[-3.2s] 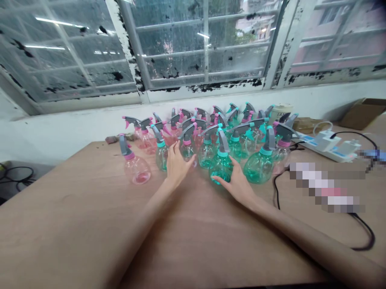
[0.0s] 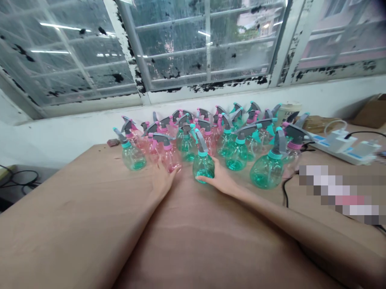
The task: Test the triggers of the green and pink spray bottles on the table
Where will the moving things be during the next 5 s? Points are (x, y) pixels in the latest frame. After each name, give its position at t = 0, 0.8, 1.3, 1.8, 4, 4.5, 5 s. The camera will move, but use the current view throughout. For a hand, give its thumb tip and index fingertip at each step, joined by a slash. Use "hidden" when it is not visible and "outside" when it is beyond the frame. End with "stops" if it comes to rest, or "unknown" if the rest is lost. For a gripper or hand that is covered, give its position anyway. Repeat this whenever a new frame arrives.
green spray bottle: (203, 162) (206, 161) (202, 163) hidden (187, 158) stops
green spray bottle: (269, 166) (269, 166) (243, 167) (214, 153) stops
pink spray bottle: (171, 157) (174, 145) stops
pink spray bottle: (291, 154) (291, 154) (291, 154) (291, 154) (245, 201) (246, 200) (258, 201)
left hand: (180, 166)/(163, 154) (194, 179)/(185, 166) (210, 176)/(193, 158) unknown
right hand: (198, 178)/(209, 156) (267, 175)/(268, 175) (239, 181)/(248, 163) (218, 172)/(228, 152) (274, 150)/(288, 140) (277, 152)/(297, 137) unknown

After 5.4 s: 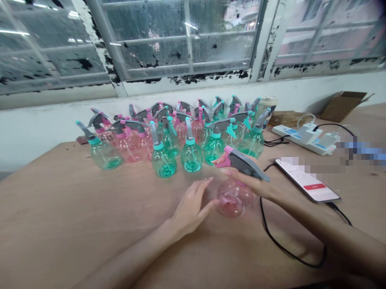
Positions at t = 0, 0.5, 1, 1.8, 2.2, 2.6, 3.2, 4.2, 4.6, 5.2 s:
pink spray bottle: (233, 191) (234, 178) (228, 179) (236, 186) (234, 184) (231, 183) (233, 185) (234, 187) (230, 186) (235, 197)
left hand: (217, 202)/(213, 180) (202, 195)/(203, 187) stops
right hand: (222, 172)/(216, 160) (221, 157)/(223, 157) (217, 166)/(212, 151) (221, 173)/(222, 174) (219, 180)/(212, 168) (217, 178)/(207, 161) (219, 176)/(212, 166) (221, 175)/(220, 173) (222, 175)/(213, 164) (220, 186)/(211, 167)

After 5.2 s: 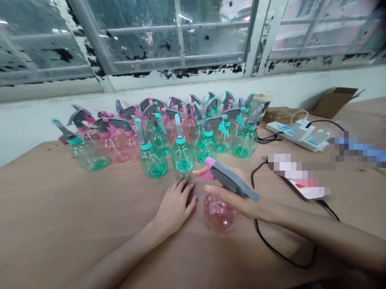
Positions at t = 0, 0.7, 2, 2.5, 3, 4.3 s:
pink spray bottle: (221, 206) (215, 194) hidden hidden (112, 168) (112, 168)
green spray bottle: (244, 139) (244, 139) (244, 139) (246, 138) (247, 168) (226, 194)
right hand: (207, 192)/(199, 170) (202, 184)/(210, 159) (250, 141)/(260, 133) (237, 144)/(251, 129) (244, 183)/(235, 152) (214, 175)/(207, 166)

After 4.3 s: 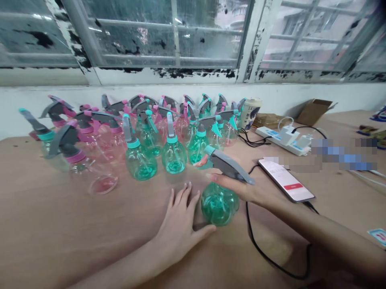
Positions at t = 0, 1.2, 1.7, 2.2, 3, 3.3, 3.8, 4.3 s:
green spray bottle: (220, 197) (218, 184) (217, 183) (216, 184) (219, 187) (217, 185) (219, 187) (218, 189)
left hand: (216, 229)/(202, 193) (196, 204)/(201, 189) stops
right hand: (207, 176)/(199, 167) (207, 166)/(205, 165) (207, 167)/(204, 164) (206, 171)/(200, 162) (208, 174)/(208, 172) (207, 174)/(201, 153) (208, 172)/(208, 171) (208, 179)/(200, 166)

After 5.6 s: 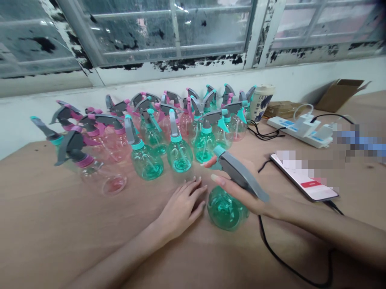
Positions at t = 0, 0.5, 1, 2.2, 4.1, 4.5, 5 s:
green spray bottle: (228, 200) (210, 221) (43, 251) (69, 175) stops
green spray bottle: (223, 129) (223, 129) (223, 129) (222, 133) (218, 161) (215, 190) (234, 215)
left hand: (203, 201)/(209, 190) (221, 234)/(205, 189) (85, 247)/(68, 228) unknown
right hand: (211, 178)/(210, 171) (189, 190)/(194, 172) (166, 242)/(159, 194) (228, 135)/(232, 132) (213, 172)/(214, 150) (219, 221)/(212, 175) (248, 242)/(217, 176)

